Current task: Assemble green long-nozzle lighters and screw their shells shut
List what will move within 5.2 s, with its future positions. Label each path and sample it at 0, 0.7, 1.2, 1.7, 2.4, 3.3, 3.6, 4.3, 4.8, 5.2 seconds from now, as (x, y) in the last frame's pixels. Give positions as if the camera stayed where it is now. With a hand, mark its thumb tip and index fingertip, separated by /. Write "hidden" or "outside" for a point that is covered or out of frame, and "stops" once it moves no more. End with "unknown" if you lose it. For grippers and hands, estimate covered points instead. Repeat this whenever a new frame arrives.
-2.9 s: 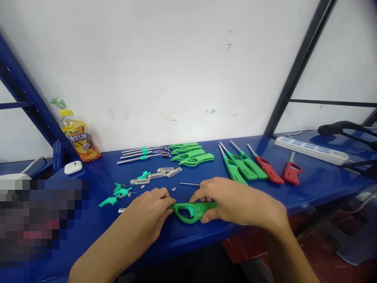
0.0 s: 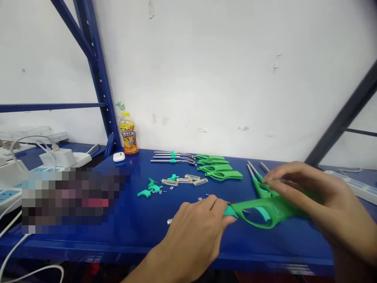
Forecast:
green long-nozzle lighter: (250, 212) (242, 211) (252, 233) (249, 223) (205, 185) (225, 171) (222, 171) (231, 163) (225, 164) (227, 164)
left hand: (228, 217)/(225, 219) (224, 204)/(222, 217) (223, 221)/(223, 242) (225, 216)/(228, 214) (186, 179)/(197, 172) (218, 212)/(213, 172) (229, 229)/(233, 176) (214, 214)/(220, 172) (216, 203)/(206, 171) (216, 205)/(207, 170)
right hand: (266, 180)/(268, 180) (265, 188)/(265, 195) (302, 223)/(300, 236) (293, 204)/(289, 222) (239, 198)/(223, 177) (230, 200)/(214, 175) (229, 200)/(214, 176) (233, 195)/(227, 176) (226, 191)/(224, 181) (225, 185)/(225, 176)

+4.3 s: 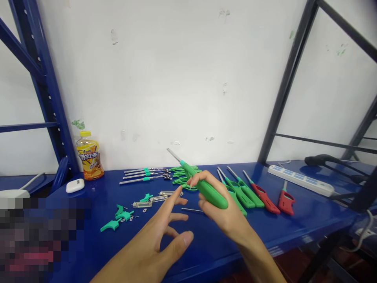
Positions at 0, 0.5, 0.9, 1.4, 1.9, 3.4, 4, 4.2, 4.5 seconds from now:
green long-nozzle lighter: (196, 177) (191, 177) (192, 178) (189, 178) (178, 182) (176, 180) (176, 176) (163, 181) (157, 188)
left hand: (184, 232)/(186, 187) (185, 219)/(177, 187) (184, 221)/(177, 186) (201, 254)/(184, 187) (201, 226)/(181, 185) (200, 225)/(172, 180) (162, 184)/(153, 167) (148, 175)/(159, 176) (161, 187)/(162, 200)
right hand: (200, 207)/(193, 190) (195, 204)/(192, 195) (193, 199)/(192, 190) (188, 196)/(188, 180) (175, 207)/(167, 192) (174, 208)/(166, 185) (186, 191)/(187, 169) (189, 187)/(184, 171) (184, 190)/(179, 195)

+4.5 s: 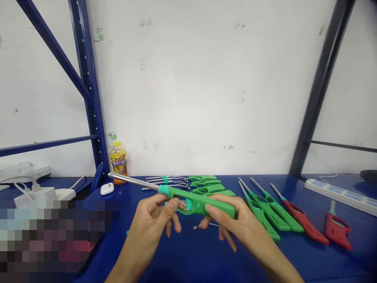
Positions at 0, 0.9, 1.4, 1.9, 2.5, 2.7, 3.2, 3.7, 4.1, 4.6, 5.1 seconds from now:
green long-nozzle lighter: (180, 197) (209, 228) (191, 250) (182, 255) stops
small red and purple screwdriver: (217, 226) (217, 226) (217, 226) (221, 226) (225, 219) (219, 214) (209, 209) (205, 209) (205, 209) (205, 208) (207, 206)
left hand: (184, 196)/(184, 209) (196, 241)/(197, 262) (193, 238)/(194, 224) (155, 222)/(160, 222) (164, 215)/(166, 224) (180, 223)/(181, 235) (175, 192)/(175, 195) (178, 191)/(177, 195) stops
right hand: (206, 202)/(200, 205) (232, 234)/(223, 227) (210, 267)/(206, 249) (223, 226)/(219, 223) (233, 219)/(235, 224) (230, 215)/(229, 217) (221, 213)/(217, 211) (218, 213)/(213, 211) (219, 213)/(212, 211) (219, 212)/(213, 210) (220, 210)/(214, 209)

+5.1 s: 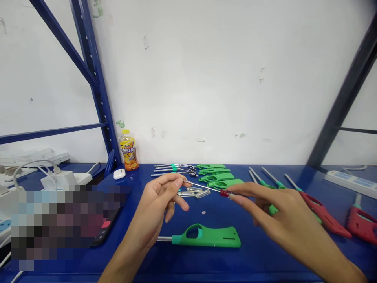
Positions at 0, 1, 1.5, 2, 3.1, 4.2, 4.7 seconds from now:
green long-nozzle lighter: (191, 236) (191, 236) (187, 235) stops
small red and purple screwdriver: (221, 192) (247, 189) (249, 220) hidden (249, 210) (249, 214) (255, 215)
tiny metal screw: (184, 181) (208, 202) hidden hidden hidden hidden hidden
left hand: (187, 177)/(188, 181) (212, 201)/(210, 209) (240, 232)/(243, 239) (231, 230)/(236, 236) (236, 234)/(239, 242) (234, 228)/(242, 239) (236, 227)/(244, 236)
right hand: (232, 197)/(225, 195) (258, 179)/(252, 178) (250, 213)/(236, 206) (243, 215)/(230, 211) (245, 199)/(234, 191) (243, 202)/(236, 204) (254, 194)/(247, 205)

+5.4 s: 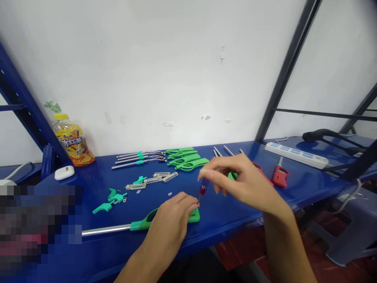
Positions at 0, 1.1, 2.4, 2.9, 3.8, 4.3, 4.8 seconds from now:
right hand: (200, 174)/(201, 182) (203, 175)/(198, 182) (197, 177)/(204, 187) (202, 178)/(194, 188) (188, 186)/(204, 184) (194, 191)/(199, 185) (194, 179)/(200, 187)

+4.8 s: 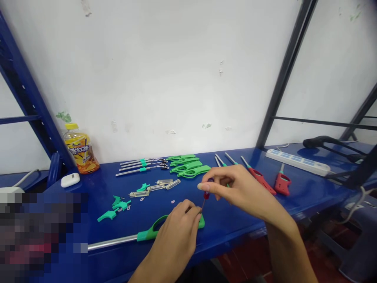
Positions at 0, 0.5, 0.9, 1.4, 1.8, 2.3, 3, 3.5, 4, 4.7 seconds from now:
green long-nozzle lighter: (154, 230) (155, 228) (161, 225) (164, 229) (159, 206) (164, 170) (170, 183) (163, 181) (163, 182) (171, 177)
small red and purple screwdriver: (206, 196) (202, 185) (194, 194) stops
left hand: (197, 213)/(205, 218) (201, 224)/(211, 225) (151, 245)/(181, 222) (146, 243)/(176, 224) (149, 215)/(176, 208) (152, 184)/(155, 165) (190, 194)/(172, 179) (170, 191)/(163, 187) (172, 193)/(164, 188) (175, 190)/(167, 182)
right hand: (199, 186)/(205, 194) (198, 187)/(199, 190) (197, 210)/(194, 208) (193, 246)/(185, 222) (184, 252)/(181, 217) (174, 183)/(171, 177) (170, 193)/(174, 183) (161, 200)/(162, 194) (161, 200)/(162, 193) (169, 192)/(166, 195)

